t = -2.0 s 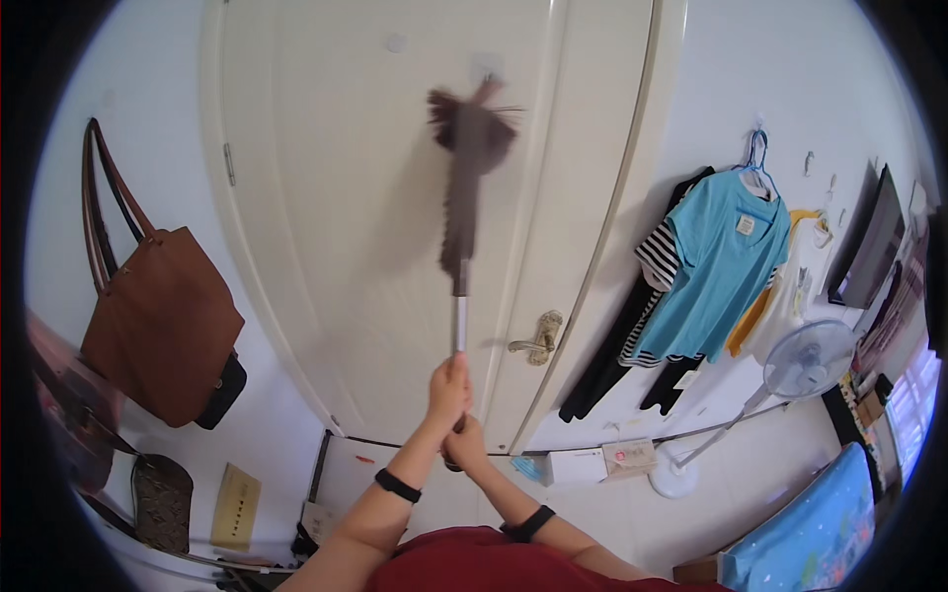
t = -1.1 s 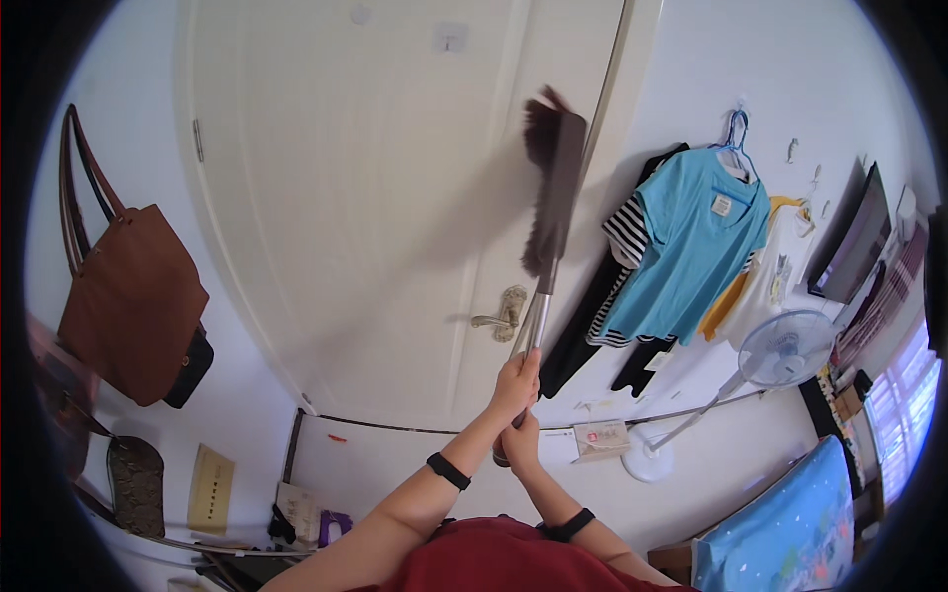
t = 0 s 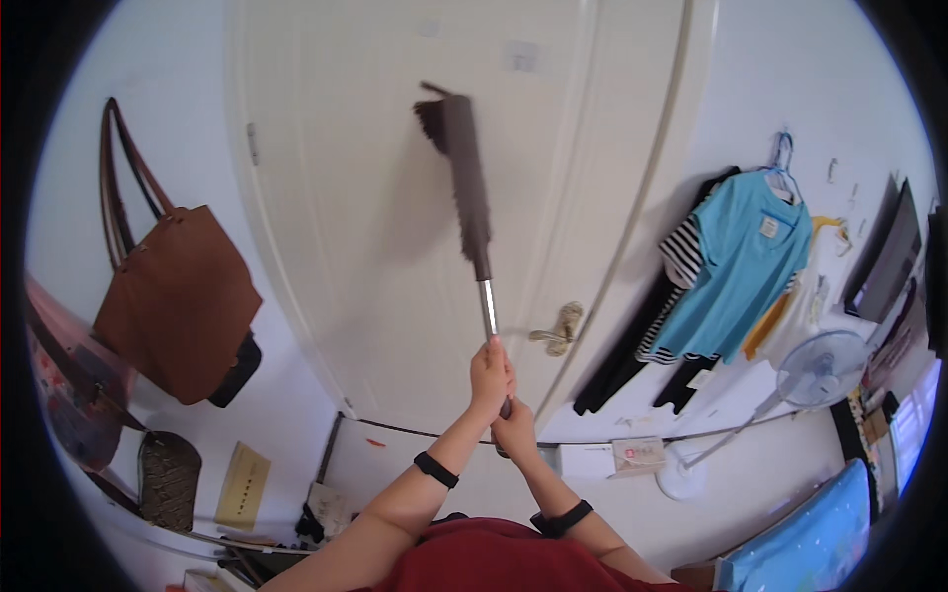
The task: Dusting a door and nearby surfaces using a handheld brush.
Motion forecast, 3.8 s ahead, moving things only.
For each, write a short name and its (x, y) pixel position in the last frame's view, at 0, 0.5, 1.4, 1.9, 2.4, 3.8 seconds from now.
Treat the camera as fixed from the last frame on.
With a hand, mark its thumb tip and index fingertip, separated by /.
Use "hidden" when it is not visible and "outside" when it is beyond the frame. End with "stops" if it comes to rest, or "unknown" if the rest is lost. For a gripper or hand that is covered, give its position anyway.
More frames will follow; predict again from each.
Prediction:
long-handled brush with maroon bristles: (481, 266) (586, 260) (563, 200) (558, 217) (322, 280) (352, 259)
left hand: (493, 336)/(502, 362) (566, 332)/(563, 359) (550, 317)/(545, 325) (538, 327)/(543, 337) (386, 332)/(403, 342) (444, 336)/(430, 328)
right hand: (487, 408)/(493, 410) (525, 401)/(527, 397) (512, 356)/(522, 340) (507, 361)/(516, 354) (404, 377)/(420, 371) (440, 366)/(451, 362)

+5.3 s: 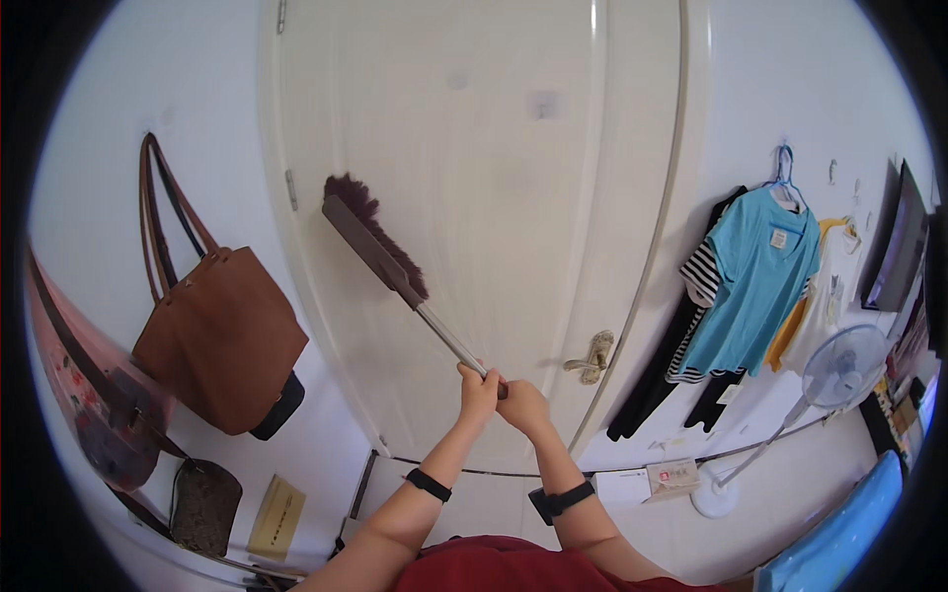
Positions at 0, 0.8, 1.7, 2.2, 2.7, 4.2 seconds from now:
long-handled brush with maroon bristles: (410, 295) (623, 276) (563, 251) (634, 274) (384, 302) (511, 267)
left hand: (494, 370)/(481, 362) (595, 382)/(583, 366) (562, 363)/(550, 349) (595, 382)/(585, 366) (451, 374)/(450, 377) (506, 379)/(501, 375)
right hand: (495, 398)/(505, 399) (554, 401)/(559, 396) (545, 387)/(546, 386) (562, 395)/(569, 391) (454, 407)/(461, 399) (479, 400)/(485, 398)

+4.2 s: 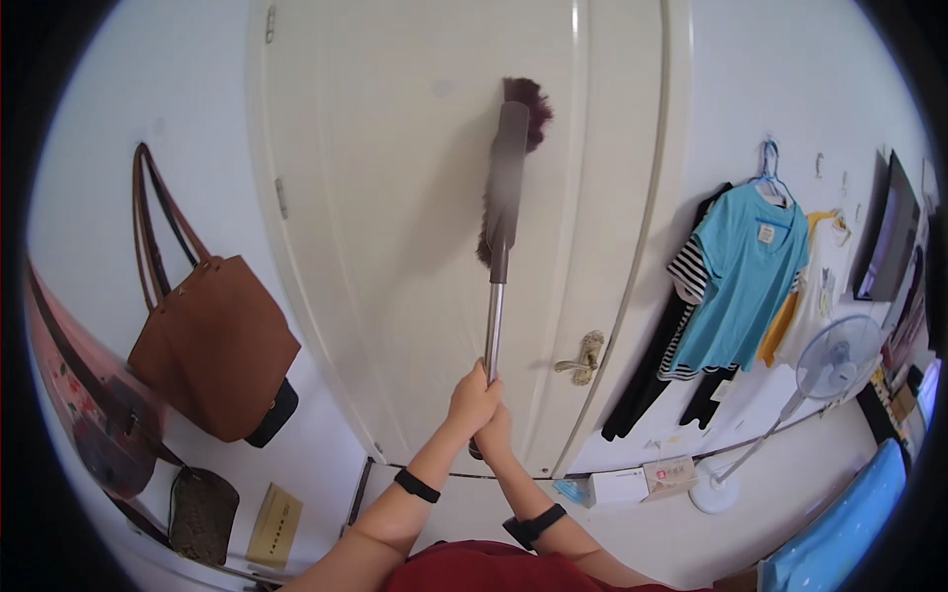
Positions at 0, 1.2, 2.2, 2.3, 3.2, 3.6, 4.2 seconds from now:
long-handled brush with maroon bristles: (499, 269) (357, 338) (644, 305) (636, 305) (520, 263) (633, 275) (491, 276)
left hand: (496, 380)/(492, 376) (430, 393)/(432, 397) (596, 405)/(589, 389) (589, 405)/(581, 389) (537, 366)/(535, 364) (603, 378)/(588, 374) (489, 379)/(484, 382)
right hand: (470, 401)/(476, 399) (434, 425)/(447, 418) (556, 419)/(561, 413) (546, 419)/(552, 413) (521, 402)/(524, 398) (568, 399)/(569, 392) (466, 406)/(472, 393)

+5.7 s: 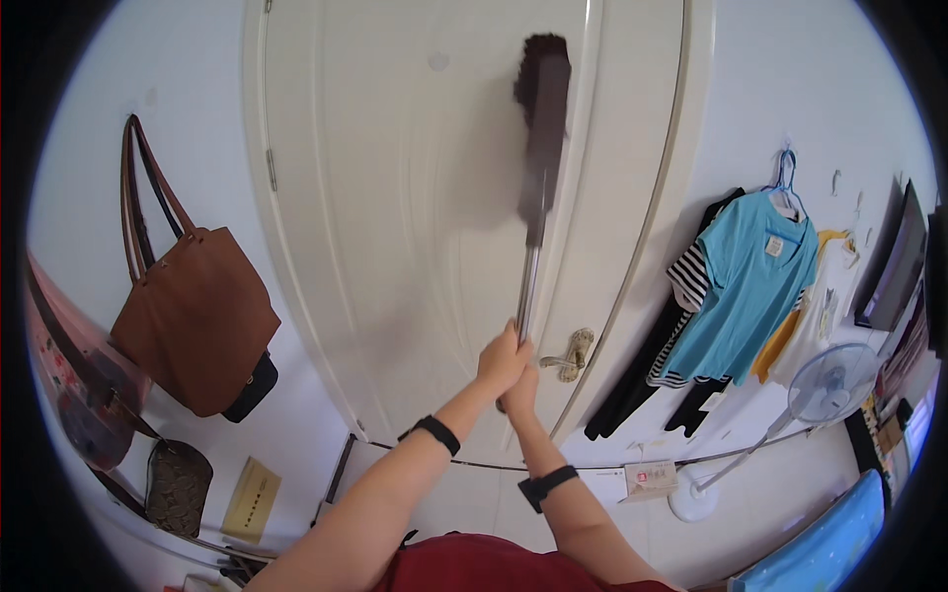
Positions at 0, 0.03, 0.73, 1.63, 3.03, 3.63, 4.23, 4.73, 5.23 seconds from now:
long-handled brush with maroon bristles: (535, 231) (537, 244) (505, 313) (484, 218) (439, 183) (519, 211) (312, 230) (579, 244) (412, 207)
left hand: (531, 336)/(520, 329) (530, 348)/(519, 340) (509, 403)/(501, 404) (464, 345)/(454, 325) (440, 303)/(440, 280) (472, 328)/(473, 301) (378, 299)/(376, 290) (519, 349)/(512, 329) (404, 313)/(403, 301)
right hand: (505, 355)/(508, 354) (504, 365)/(506, 366) (485, 423)/(492, 419) (435, 356)/(443, 353) (424, 327)/(431, 325) (436, 335)/(440, 332) (388, 331)/(398, 330) (482, 353)/(495, 347) (396, 344)/(406, 336)

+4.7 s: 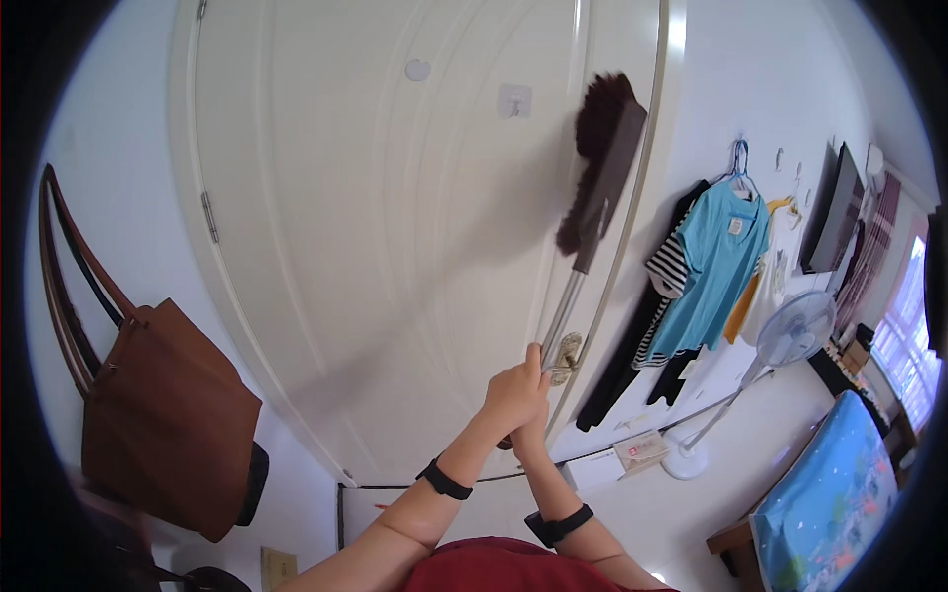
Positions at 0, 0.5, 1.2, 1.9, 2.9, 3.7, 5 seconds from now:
long-handled brush with maroon bristles: (585, 258) (395, 242) (476, 257) (283, 288) (513, 266) (268, 298) (333, 295)
left hand: (547, 374)/(533, 355) (417, 365)/(408, 351) (519, 370)/(512, 370) (366, 373)/(363, 371) (526, 387)/(518, 387) (346, 391)/(342, 388) (412, 393)/(407, 392)
right hand: (506, 386)/(514, 375) (407, 397)/(413, 386) (503, 410)/(514, 393) (380, 410)/(387, 403) (497, 422)/(503, 411) (357, 430)/(365, 423) (415, 428)/(422, 426)

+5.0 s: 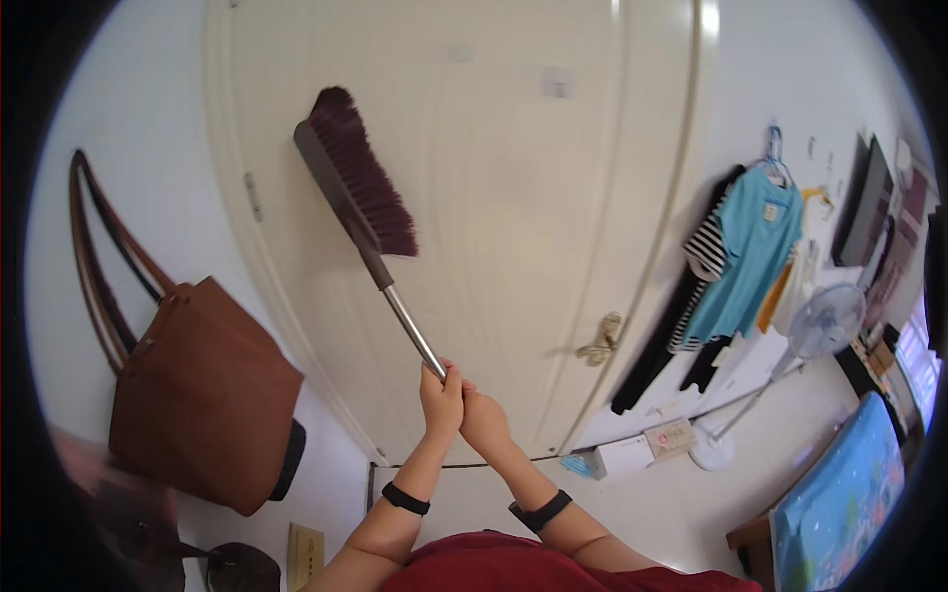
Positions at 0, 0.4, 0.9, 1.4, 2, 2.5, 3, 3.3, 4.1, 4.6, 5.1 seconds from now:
long-handled brush with maroon bristles: (378, 271) (349, 234) (596, 212) (317, 244) (547, 220) (523, 232) (310, 273) (444, 256) (670, 276) (742, 305) (816, 548)
left hand: (454, 368)/(449, 366) (437, 331)/(434, 329) (586, 332)/(572, 332) (401, 330)/(400, 328) (568, 351)/(565, 340) (540, 351)/(537, 345) (389, 354)/(389, 355) (498, 358)/(497, 358) (686, 370)/(681, 367) (761, 388)/(762, 392) (770, 576)/(776, 576)
right hand: (455, 402)/(461, 401) (442, 375)/(452, 362) (552, 366)/(550, 356) (405, 374)/(407, 356) (539, 381)/(541, 380) (508, 380)/(513, 368) (393, 399)/(403, 388) (483, 401)/(494, 386) (652, 404)/(651, 406) (733, 421)/(742, 412) outside

